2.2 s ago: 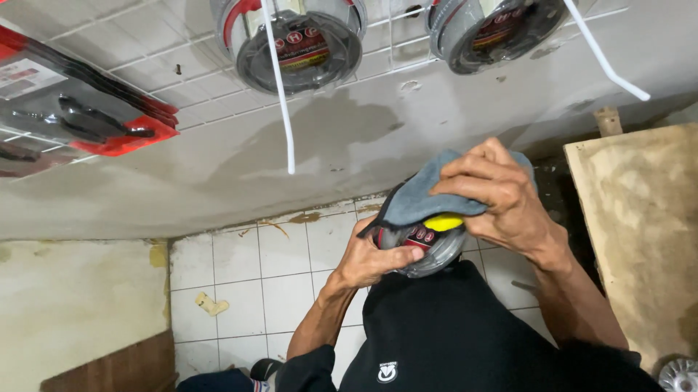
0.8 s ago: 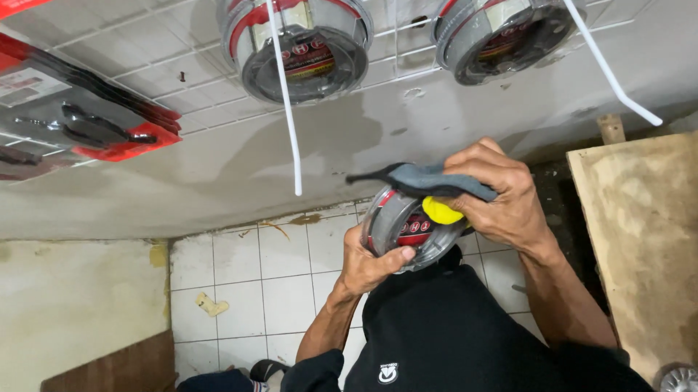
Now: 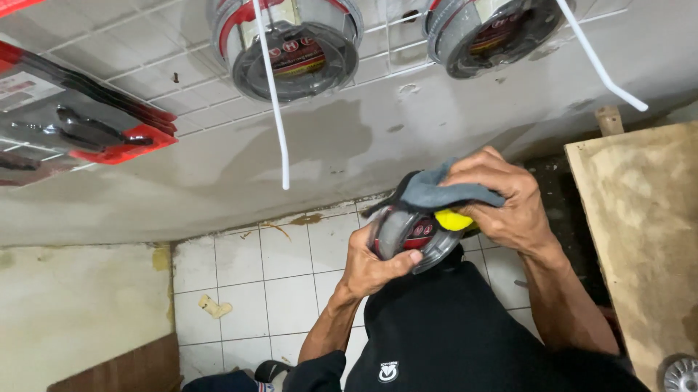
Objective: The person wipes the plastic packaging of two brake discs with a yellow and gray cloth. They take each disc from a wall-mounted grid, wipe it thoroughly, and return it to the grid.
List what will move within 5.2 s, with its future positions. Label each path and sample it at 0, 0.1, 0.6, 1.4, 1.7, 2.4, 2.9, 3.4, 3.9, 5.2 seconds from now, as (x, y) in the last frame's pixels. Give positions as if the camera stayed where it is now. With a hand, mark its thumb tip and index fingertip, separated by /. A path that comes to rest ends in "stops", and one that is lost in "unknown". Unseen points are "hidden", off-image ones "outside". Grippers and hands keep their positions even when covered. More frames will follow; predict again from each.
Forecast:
round brake part in clear plastic package: (417, 233) (424, 235) (420, 242) (407, 233) (409, 207) (419, 195) (414, 207) (410, 211) (412, 204) (399, 195)
yellow and gray cloth: (438, 194) (430, 206) (431, 211) (437, 198) (458, 219) (435, 219) (416, 208) (421, 206) (419, 245) (413, 244)
left hand: (432, 255)/(422, 225) (428, 256)/(417, 239) (431, 265)/(419, 246) (418, 257)/(407, 230) (429, 252)/(399, 207) (396, 228)/(396, 189) (403, 246)/(398, 202) (402, 254)/(398, 207) (388, 256)/(392, 212) (373, 241)/(381, 195)
right hand: (444, 204)/(442, 191) (441, 213)/(433, 203) (436, 218)/(435, 208) (436, 205)/(433, 186) (451, 207)/(444, 223) (424, 250)/(416, 210) (415, 240)/(409, 196) (420, 240)/(420, 192) (415, 278)/(397, 245) (416, 278)/(405, 243)

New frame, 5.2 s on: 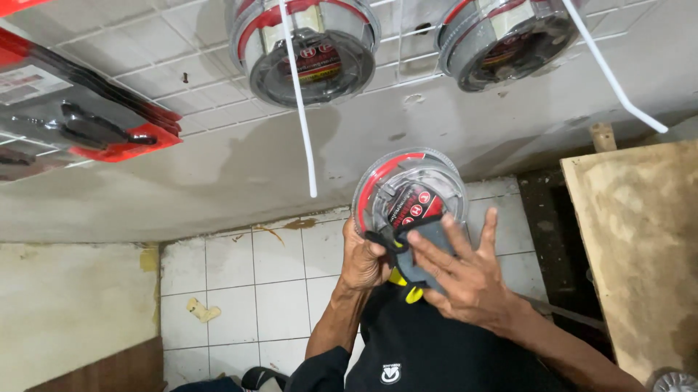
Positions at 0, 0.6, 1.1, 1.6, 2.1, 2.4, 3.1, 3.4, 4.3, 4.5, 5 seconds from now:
round brake part in clear plastic package: (410, 200) (416, 208) (421, 209) (420, 197) (418, 193) (416, 190) (427, 193) (429, 197) (426, 191) (439, 198) (415, 211)
yellow and gray cloth: (420, 250) (424, 216) (426, 217) (422, 222) (452, 209) (454, 219) (433, 227) (445, 213) (461, 230) (431, 232) (457, 246)
left hand: (384, 246)/(391, 200) (396, 260)/(405, 202) (414, 249)/(408, 211) (398, 233)/(404, 207) (405, 224)/(400, 193) (402, 223)/(400, 193) (409, 231)/(406, 196) (414, 233)/(411, 197) (408, 225)/(409, 186) (423, 235)/(420, 205) (408, 235)/(404, 202)
right hand: (422, 285)/(411, 249) (423, 244)/(418, 195) (432, 253)/(419, 200) (431, 261)/(417, 210) (451, 245)/(441, 195) (457, 256)/(445, 208) (437, 259)/(426, 212) (447, 251)/(434, 199) (462, 259)/(459, 210) (432, 265)/(423, 221) (465, 200)/(459, 163)

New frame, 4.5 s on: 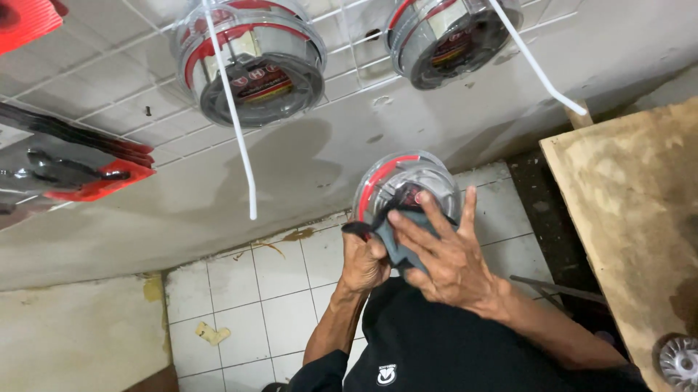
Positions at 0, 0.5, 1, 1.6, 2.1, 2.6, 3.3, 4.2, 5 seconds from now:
round brake part in clear plastic package: (406, 203) (381, 220) (400, 198) (398, 215) (387, 215) (407, 237) (409, 242) (405, 243) (397, 231)
yellow and gray cloth: (401, 237) (427, 249) (429, 262) (412, 272) (462, 273) (452, 248) (411, 260) (423, 227) (423, 220)
left hand: (395, 241)/(390, 211) (377, 245)/(371, 213) (386, 233)/(368, 184) (369, 234)/(365, 171) (346, 215)/(372, 197) (373, 228)/(404, 219) (375, 233)/(414, 225) (370, 231)/(404, 187) (369, 227)/(401, 173)
right hand: (406, 271)/(394, 228) (427, 203)/(418, 167) (455, 199)/(448, 189) (411, 293)/(396, 256) (495, 270)/(474, 239) (493, 274)/(500, 248) (412, 283)/(406, 256) (445, 227)/(411, 216) (415, 252)/(413, 218)

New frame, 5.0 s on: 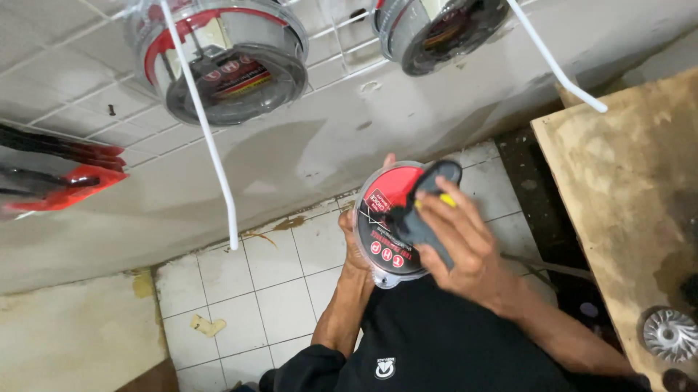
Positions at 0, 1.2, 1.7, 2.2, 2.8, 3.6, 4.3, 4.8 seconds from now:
round brake part in clear plastic package: (399, 222) (424, 233) (401, 209) (412, 232) (414, 225) (405, 225) (423, 243) (428, 227)
yellow and gray cloth: (428, 212) (414, 221) (434, 239) (435, 202) (423, 215) (424, 233) (409, 230) (410, 228)
left hand: (371, 220)/(402, 161) (369, 215)/(407, 164) (357, 208)/(393, 161) (360, 198)/(395, 157) (366, 203)/(399, 166) (356, 197)/(390, 166) (363, 193)/(397, 168) (360, 188)/(395, 166)
right hand: (420, 246)/(417, 210) (415, 258)/(404, 227) (424, 275)/(421, 251) (426, 256)/(413, 228) (413, 262)/(401, 236) (416, 265)/(411, 240) (409, 259)/(396, 236) (403, 268)/(398, 248)

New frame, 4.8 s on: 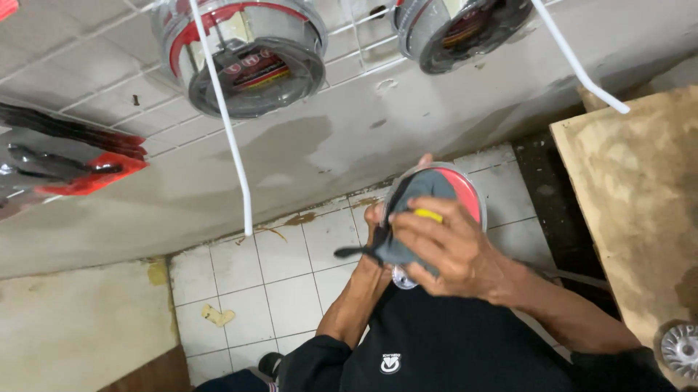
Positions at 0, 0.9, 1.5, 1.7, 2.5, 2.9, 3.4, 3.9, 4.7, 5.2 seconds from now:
round brake part in clear plastic package: (434, 220) (411, 222) (414, 214) (445, 214) (390, 180) (418, 190) (389, 214) (365, 235) (413, 233) (404, 207)
yellow and gray cloth: (414, 220) (448, 218) (438, 212) (407, 204) (443, 211) (481, 223) (466, 218) (448, 222) (427, 167) (488, 241)
left hand: (366, 179)/(404, 158) (356, 182)/(395, 164) (358, 176)/(399, 161) (364, 176)/(406, 162) (345, 171)/(368, 147) (351, 215)/(356, 166) (352, 231)/(368, 190) (327, 242)/(359, 188) (373, 231)/(400, 215) (376, 221)/(382, 194)
right hand: (406, 259)/(402, 239) (437, 270)/(421, 246) (425, 237)/(421, 214) (407, 238)/(398, 209) (413, 230)/(423, 193) (472, 207)/(469, 211) (471, 195)/(467, 203) (462, 199)/(461, 208) (480, 217)/(439, 208) (489, 261)/(482, 236)

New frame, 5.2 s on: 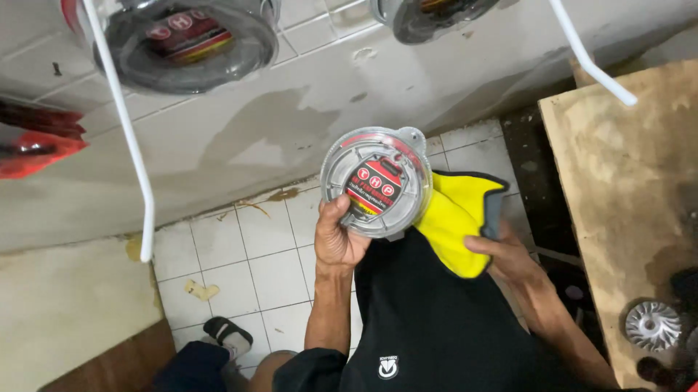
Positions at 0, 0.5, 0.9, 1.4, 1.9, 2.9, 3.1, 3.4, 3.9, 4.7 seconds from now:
round brake part in clear plastic package: (376, 182) (376, 174) (347, 182) (349, 172) (351, 200) (297, 219) (258, 256) (109, 312) (65, 248) (63, 325)
yellow and gray cloth: (460, 218) (443, 187) (418, 180) (423, 192) (406, 158) (384, 227) (361, 234) (287, 253) (225, 249) (204, 316)
left hand: (345, 196)/(354, 167) (378, 201)/(374, 180) (372, 217)/(366, 199) (321, 198)/(341, 169) (295, 185)/(345, 197) (260, 253)/(271, 208) (229, 290)/(220, 226) (93, 366)/(57, 296) outside outside/(21, 368)
right hand: (461, 238)/(455, 213) (410, 246)/(401, 232) (394, 200)/(396, 170) (400, 216)/(401, 198) (383, 166)/(391, 153) (406, 174)/(392, 170) (367, 186)/(350, 181) (293, 218)/(284, 201) (223, 206)/(212, 183) (163, 273)/(174, 274)

